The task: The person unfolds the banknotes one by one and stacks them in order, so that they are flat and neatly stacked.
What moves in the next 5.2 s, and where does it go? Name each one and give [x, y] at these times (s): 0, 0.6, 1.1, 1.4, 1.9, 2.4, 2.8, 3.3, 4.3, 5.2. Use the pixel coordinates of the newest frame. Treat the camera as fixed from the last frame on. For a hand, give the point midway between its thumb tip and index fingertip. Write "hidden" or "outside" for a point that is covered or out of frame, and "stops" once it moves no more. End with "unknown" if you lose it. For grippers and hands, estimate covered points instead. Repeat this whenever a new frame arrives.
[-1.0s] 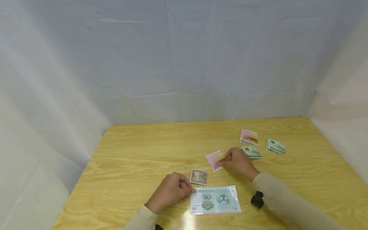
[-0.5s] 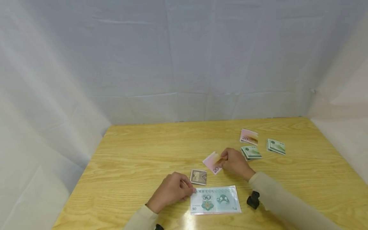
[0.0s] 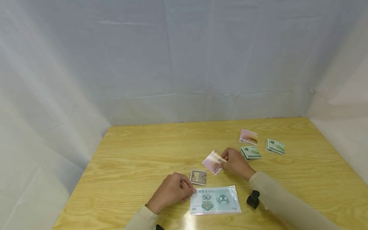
pink 20 banknote: [214, 162] [219, 158] [214, 162] [210, 166] [206, 169] [205, 172] [202, 172] [204, 174] [211, 177] [212, 185]
left hand: [189, 188] [191, 180] [192, 171] [195, 170] [193, 167] [196, 167] [196, 166] [198, 167] [194, 172] [188, 179]
right hand: [216, 160] [221, 155] [218, 159] [213, 163] [210, 168] [204, 171] [201, 172] [198, 172] [213, 172] [221, 183]

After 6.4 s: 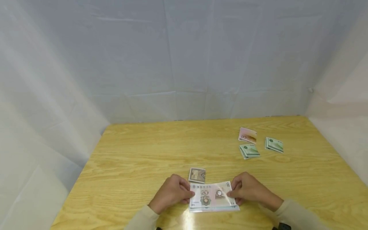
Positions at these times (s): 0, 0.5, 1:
right hand: [223, 192] [224, 191] [225, 181]

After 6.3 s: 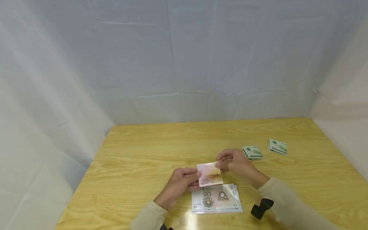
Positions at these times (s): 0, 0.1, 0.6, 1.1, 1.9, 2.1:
right hand: [211, 161] [210, 161] [207, 166] [200, 170] [201, 172] [207, 169]

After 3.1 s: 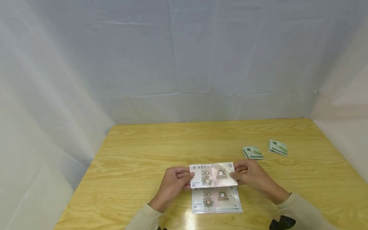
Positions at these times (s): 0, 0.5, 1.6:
pink 20 banknote: [213, 175] [215, 184] [216, 199]
left hand: [189, 171] [190, 181] [191, 197]
right hand: [223, 171] [227, 182] [228, 196]

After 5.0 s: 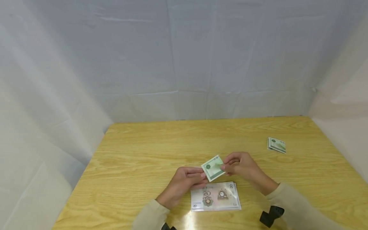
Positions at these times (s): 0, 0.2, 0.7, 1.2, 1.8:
right hand: [216, 164] [215, 165] [210, 169] [204, 171] [206, 174]

